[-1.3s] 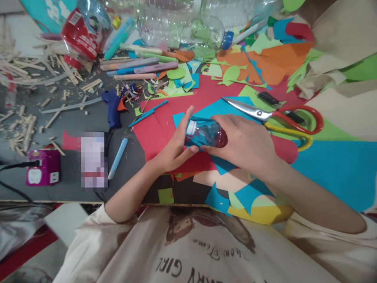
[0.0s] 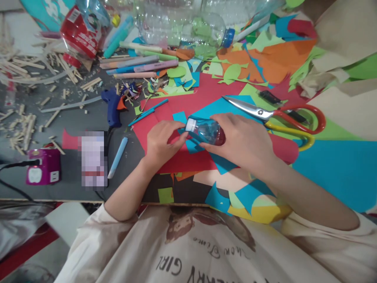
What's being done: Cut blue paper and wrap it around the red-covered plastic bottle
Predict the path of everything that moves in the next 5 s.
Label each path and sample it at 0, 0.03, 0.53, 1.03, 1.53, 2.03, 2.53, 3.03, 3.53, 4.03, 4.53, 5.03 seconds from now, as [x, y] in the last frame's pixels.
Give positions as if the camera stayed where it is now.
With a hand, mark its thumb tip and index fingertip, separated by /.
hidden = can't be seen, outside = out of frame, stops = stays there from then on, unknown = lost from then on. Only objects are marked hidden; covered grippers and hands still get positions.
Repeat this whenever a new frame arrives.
left hand: [186, 131]/[184, 129] [186, 131]/[184, 130] [181, 131]/[184, 133] [180, 131]/[183, 134] [187, 131]/[186, 125] [184, 132]/[184, 130] [182, 132]/[183, 132] [183, 132]/[183, 134] [183, 122]/[179, 129] [189, 124]/[180, 131] stops

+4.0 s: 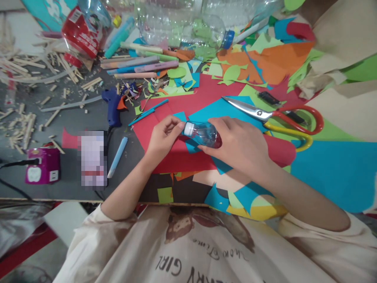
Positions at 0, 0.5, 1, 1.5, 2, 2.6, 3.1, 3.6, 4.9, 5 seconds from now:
plastic bottle wrapped in red and blue paper: [210, 135] [210, 134] [209, 134] [209, 135] [208, 136] [208, 139] [208, 139] [206, 143] [210, 137] [210, 137]
left hand: [189, 124]/[180, 131] [189, 124]/[180, 131] [191, 124]/[180, 130] [192, 127]/[180, 130] [192, 130]/[181, 128] [191, 133]/[180, 129] [191, 133]/[181, 134] [186, 137]/[181, 137] [193, 132]/[181, 134] [194, 131]/[181, 135]
right hand: [200, 144]/[211, 128] [201, 144]/[212, 127] [198, 145]/[210, 127] [199, 145]/[211, 126] [196, 146]/[210, 129] [198, 148]/[207, 129] [198, 149]/[207, 130] [201, 150]/[205, 132] [199, 145]/[210, 126] [199, 145]/[209, 126]

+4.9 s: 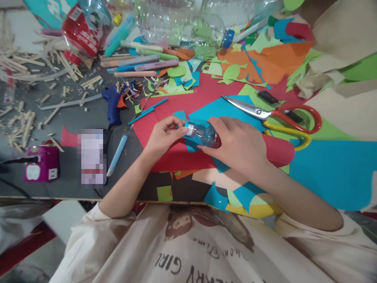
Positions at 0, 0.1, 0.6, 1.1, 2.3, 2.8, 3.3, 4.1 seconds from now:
plastic bottle wrapped in red and blue paper: [209, 135] [209, 135] [209, 137] [205, 143] [208, 138] [208, 138] [212, 131] [208, 138]
left hand: [193, 129]/[180, 133] [193, 129]/[180, 133] [194, 132]/[180, 133] [188, 139]/[177, 130] [191, 129]/[190, 126] [192, 128]/[191, 126] [185, 135]/[193, 113] [182, 137]/[191, 126]
right hand: [198, 143]/[209, 124] [198, 143]/[209, 124] [199, 144]/[208, 125] [201, 149]/[204, 132] [201, 144]/[208, 127] [198, 146]/[207, 127] [200, 141]/[211, 123] [199, 146]/[206, 128]

